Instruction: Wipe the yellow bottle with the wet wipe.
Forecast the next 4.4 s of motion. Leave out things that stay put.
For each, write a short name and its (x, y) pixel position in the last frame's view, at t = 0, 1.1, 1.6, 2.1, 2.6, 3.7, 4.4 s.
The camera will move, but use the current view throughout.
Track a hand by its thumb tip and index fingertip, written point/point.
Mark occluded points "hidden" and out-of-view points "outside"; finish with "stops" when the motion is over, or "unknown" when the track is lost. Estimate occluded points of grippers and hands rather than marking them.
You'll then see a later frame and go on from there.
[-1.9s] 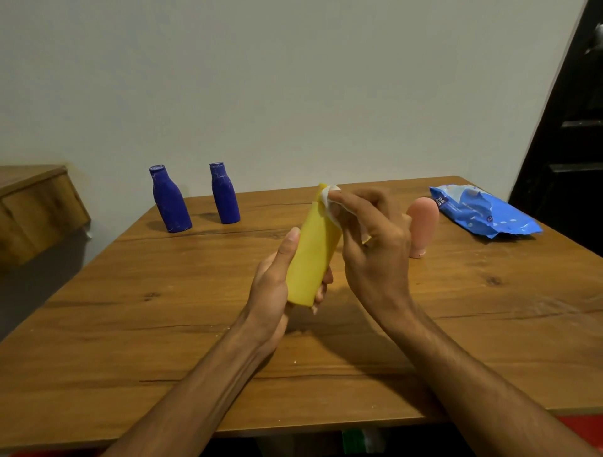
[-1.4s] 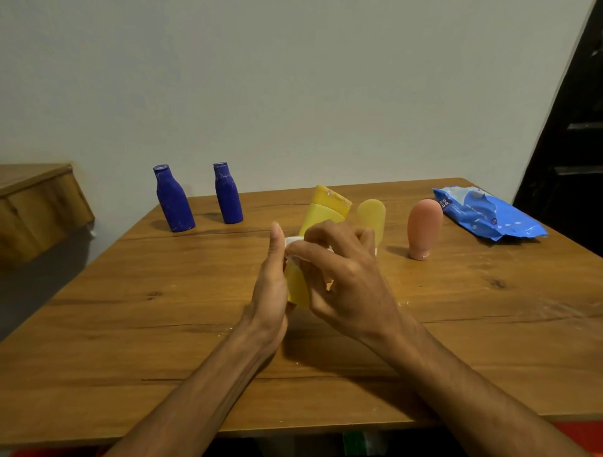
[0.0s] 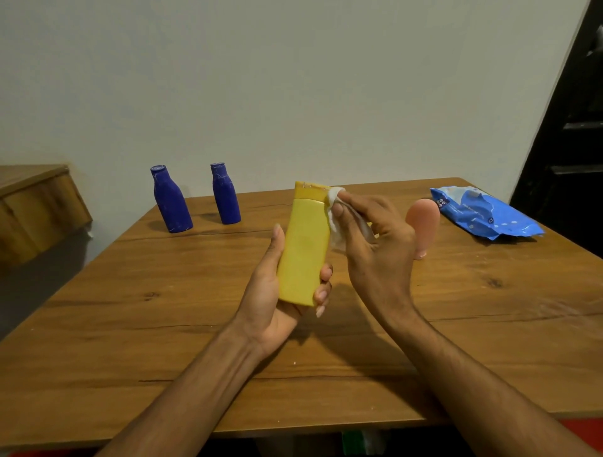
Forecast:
flat yellow shampoo bottle: (305, 244) (315, 252) (314, 247) (309, 247) (305, 245) (306, 246) (300, 242)
white wet wipe: (337, 212) (325, 207) (318, 214) (335, 204) (322, 223) (309, 235) (304, 243)
left hand: (285, 226)/(329, 241) (309, 233)/(334, 242) (300, 231)/(330, 239) (296, 229)/(335, 248) (289, 226)/(329, 241) (282, 231)/(318, 237) (271, 232)/(305, 240)
right hand: (341, 206)/(342, 190) (330, 218)/(326, 195) (321, 227)/(319, 204) (336, 211)/(338, 188) (321, 220)/(325, 201) (308, 237)/(308, 218) (301, 248)/(299, 232)

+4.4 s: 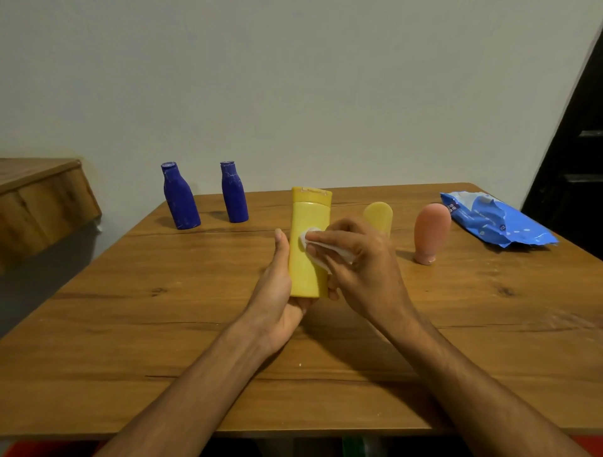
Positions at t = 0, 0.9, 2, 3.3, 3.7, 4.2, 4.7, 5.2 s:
flat yellow shampoo bottle: (309, 243) (300, 242) (294, 243) (295, 239) (309, 242) (320, 250) (317, 249) (291, 242)
white wet wipe: (314, 244) (296, 268) (322, 244) (298, 265) (309, 256) (316, 244) (309, 248) (299, 264)
left hand: (281, 232)/(314, 241) (289, 236)/(314, 245) (258, 223)/(306, 227) (265, 224)/(317, 237) (295, 228)/(324, 237) (300, 233)/(336, 240) (285, 228)/(326, 240) (264, 224)/(307, 240)
right hand: (310, 249)/(309, 232) (291, 271)/(286, 256) (318, 238)/(320, 222) (293, 265)/(293, 250) (303, 255)/(304, 237) (308, 249)/(306, 229) (307, 254)/(306, 236) (295, 274)/(292, 256)

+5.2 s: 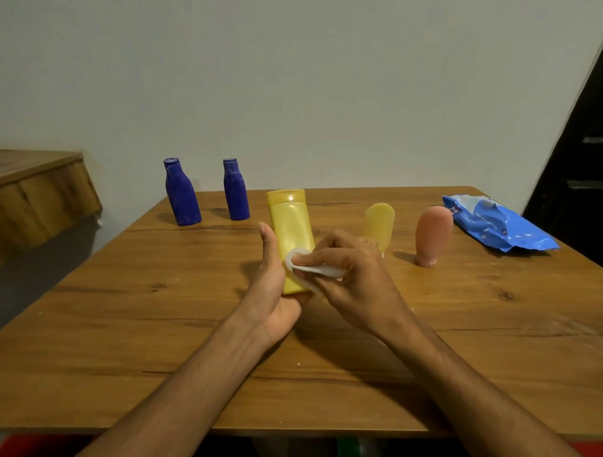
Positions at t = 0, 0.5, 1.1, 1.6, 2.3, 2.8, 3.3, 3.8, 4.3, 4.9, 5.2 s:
flat yellow shampoo bottle: (292, 241) (298, 238) (289, 239) (304, 242) (322, 257) (326, 261) (327, 263) (322, 254) (318, 249) (316, 252) (309, 246)
white wet wipe: (301, 263) (313, 250) (308, 258) (306, 260) (320, 236) (337, 220) (337, 214) (346, 210) (346, 208) (338, 221) (317, 246)
left hand: (266, 222)/(308, 239) (266, 219)/(309, 232) (259, 222)/(302, 235) (270, 225)/(312, 242) (296, 232)/(337, 249) (307, 233)/(345, 255) (316, 236)/(349, 269) (298, 226)/(339, 248) (290, 222)/(337, 244) (290, 224)/(335, 246) (286, 224)/(321, 237)
right hand: (296, 272)/(293, 255) (310, 246)/(311, 233) (307, 260)/(303, 243) (306, 263)/(300, 246) (319, 248)/(317, 225) (340, 237)/(337, 205) (342, 237)/(335, 207) (351, 219)/(350, 192) (349, 221)/(347, 195) (342, 224)/(338, 203) (314, 247)/(312, 232)

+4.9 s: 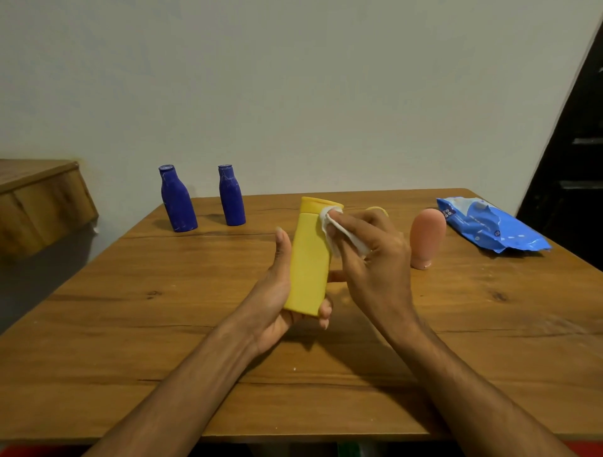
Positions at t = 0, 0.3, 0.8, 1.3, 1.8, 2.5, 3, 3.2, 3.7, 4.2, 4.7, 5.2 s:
flat yellow shampoo bottle: (311, 256) (303, 251) (289, 244) (305, 253) (322, 265) (317, 260) (309, 254) (300, 250) (312, 256) (316, 261) (309, 251) (313, 258)
white wet wipe: (332, 225) (311, 251) (304, 257) (318, 248) (338, 225) (324, 235) (316, 243) (306, 256) (329, 233) (331, 223) (306, 248) (316, 233)
left hand: (284, 230)/(329, 250) (280, 229)/(316, 241) (265, 228)/(292, 234) (292, 237)/(315, 245) (310, 242)/(339, 264) (296, 235)/(337, 257) (277, 228)/(316, 239) (269, 225)/(309, 242) (290, 233)/(324, 245) (300, 240)/(331, 256) (278, 228)/(318, 240) (280, 231)/(324, 244)
right hand: (335, 229)/(332, 208) (308, 252)/(306, 237) (305, 258)/(301, 240) (316, 248)/(316, 230) (341, 229)/(337, 208) (327, 236)/(324, 218) (314, 245)/(313, 228) (304, 254)/(305, 239) (332, 230)/(329, 214) (334, 227)/(333, 207) (307, 253)/(304, 235) (315, 240)/(313, 222)

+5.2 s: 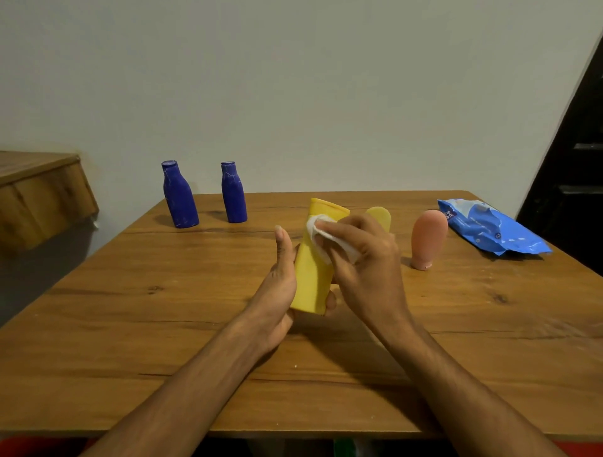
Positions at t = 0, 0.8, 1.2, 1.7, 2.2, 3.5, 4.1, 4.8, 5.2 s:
flat yellow shampoo bottle: (317, 256) (289, 246) (312, 252) (289, 245) (301, 251) (276, 254) stops
white wet wipe: (320, 232) (299, 264) (303, 256) (286, 284) (331, 234) (297, 271) (293, 274) (290, 275) (325, 257)
left hand: (284, 229)/(328, 242) (254, 225)/(298, 236) (274, 225)/(319, 242) (249, 221)/(306, 238) (286, 228)/(316, 236) (269, 227)/(296, 246) (269, 230)/(297, 244) (270, 231)/(301, 243) (262, 231)/(294, 243)
right hand: (319, 238)/(318, 221) (299, 271)/(295, 256) (303, 260)/(300, 243) (294, 289)/(281, 274) (330, 238)/(330, 221) (293, 271)/(297, 263) (297, 280)/(291, 264) (291, 276)/(289, 265) (323, 249)/(327, 244)

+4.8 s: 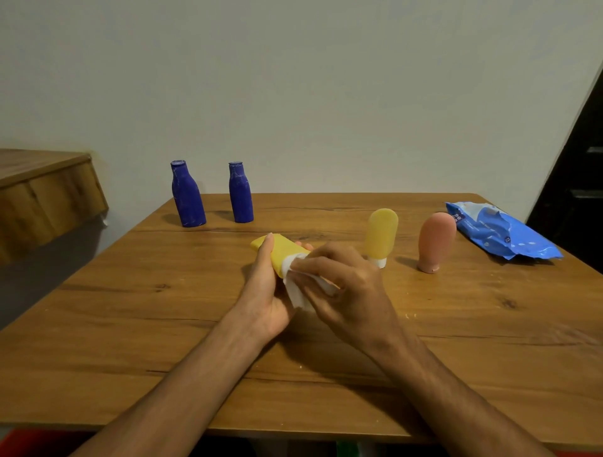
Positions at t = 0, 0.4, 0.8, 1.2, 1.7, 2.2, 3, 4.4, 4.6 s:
white wet wipe: (296, 275) (330, 258) (303, 270) (294, 272) (314, 268) (306, 274) (329, 259) (300, 278) (317, 266)
right hand: (297, 277)/(295, 265) (329, 250)/(333, 245) (303, 270)/(300, 256) (297, 278)/(296, 263) (314, 266)/(314, 263) (307, 271)/(306, 268) (329, 250)/(332, 250) (299, 276)/(301, 268) (316, 260)/(319, 257)

